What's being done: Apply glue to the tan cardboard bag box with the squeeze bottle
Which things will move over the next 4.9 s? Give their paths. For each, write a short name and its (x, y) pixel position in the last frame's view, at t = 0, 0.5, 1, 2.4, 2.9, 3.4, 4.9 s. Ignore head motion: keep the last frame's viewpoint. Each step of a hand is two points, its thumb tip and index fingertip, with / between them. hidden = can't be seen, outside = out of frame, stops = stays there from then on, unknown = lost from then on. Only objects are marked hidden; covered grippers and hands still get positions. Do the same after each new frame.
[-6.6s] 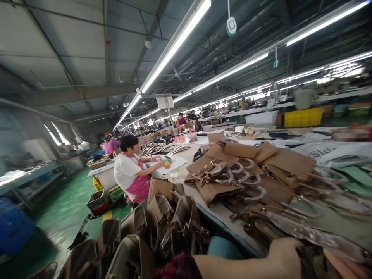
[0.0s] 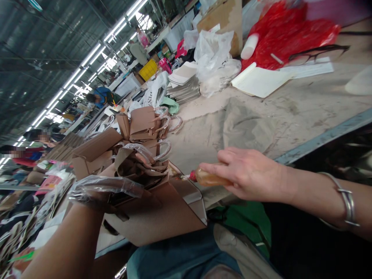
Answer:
tan handbag with olive lining: hidden hidden hidden (156, 200) (153, 194) (145, 187) (151, 190)
amber glue squeeze bottle with red cap: (210, 177) (207, 171) (217, 181) (211, 170) (219, 182) (213, 175) (210, 171)
right hand: (225, 178)/(202, 169) (221, 171)/(200, 163) (229, 179)/(211, 175) (224, 174)/(204, 164) (227, 182)/(211, 176) (227, 176)/(206, 167) (220, 175)/(205, 163)

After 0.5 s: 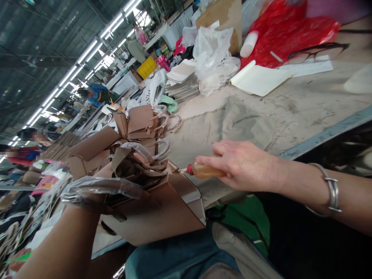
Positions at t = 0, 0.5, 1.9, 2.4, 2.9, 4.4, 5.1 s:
tan handbag with olive lining: hidden hidden (154, 200) (152, 193) (143, 186) (149, 189) (150, 190)
amber glue squeeze bottle with red cap: (206, 170) (216, 180) (210, 169) (218, 181) (212, 173) (209, 169) (213, 171)
right hand: (220, 170)/(199, 162) (228, 178)/(210, 174) (223, 173)/(203, 163) (226, 180)/(210, 175) (226, 175)/(206, 166) (219, 173)/(204, 162) (220, 175)/(206, 164)

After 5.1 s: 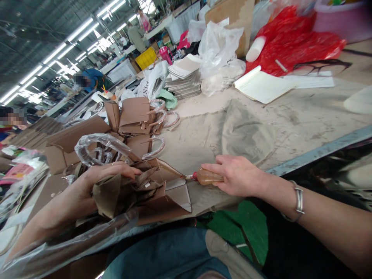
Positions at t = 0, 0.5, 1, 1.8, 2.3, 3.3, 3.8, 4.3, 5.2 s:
tan handbag with olive lining: (139, 195) (143, 201) (145, 207) (143, 212) (141, 215) (143, 217) (141, 218) (143, 214) (145, 236)
amber glue squeeze bottle with red cap: (209, 177) (206, 182) (207, 181) (210, 183) (214, 183) (213, 186) (219, 192) stops
left hand: (122, 189)/(133, 181) (125, 198)/(138, 191) (130, 209)/(141, 199) (133, 216)/(142, 206) (132, 219)/(144, 211) (136, 220)/(146, 207) (133, 220)/(146, 206) (135, 220)/(146, 209) (129, 246)/(143, 229)
right hand: (217, 181)/(203, 168) (214, 182)/(205, 176) (213, 184)/(205, 177) (214, 184)/(206, 174) (216, 183)/(208, 175) (216, 188)/(208, 178) (221, 190)/(211, 184) unknown

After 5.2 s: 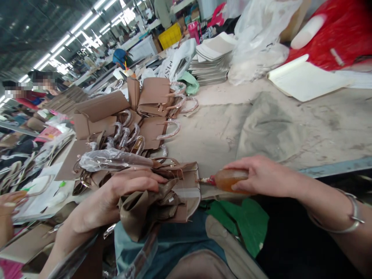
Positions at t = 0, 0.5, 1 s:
tan handbag with olive lining: (160, 200) (160, 216) (160, 223)
amber glue squeeze bottle with red cap: (230, 181) (230, 193) (233, 192)
left hand: (148, 203)/(158, 195) (146, 236)/(164, 220) (136, 247)/(157, 230)
right hand: (238, 185)/(223, 178) (236, 199)/(223, 185) (239, 197)/(226, 185)

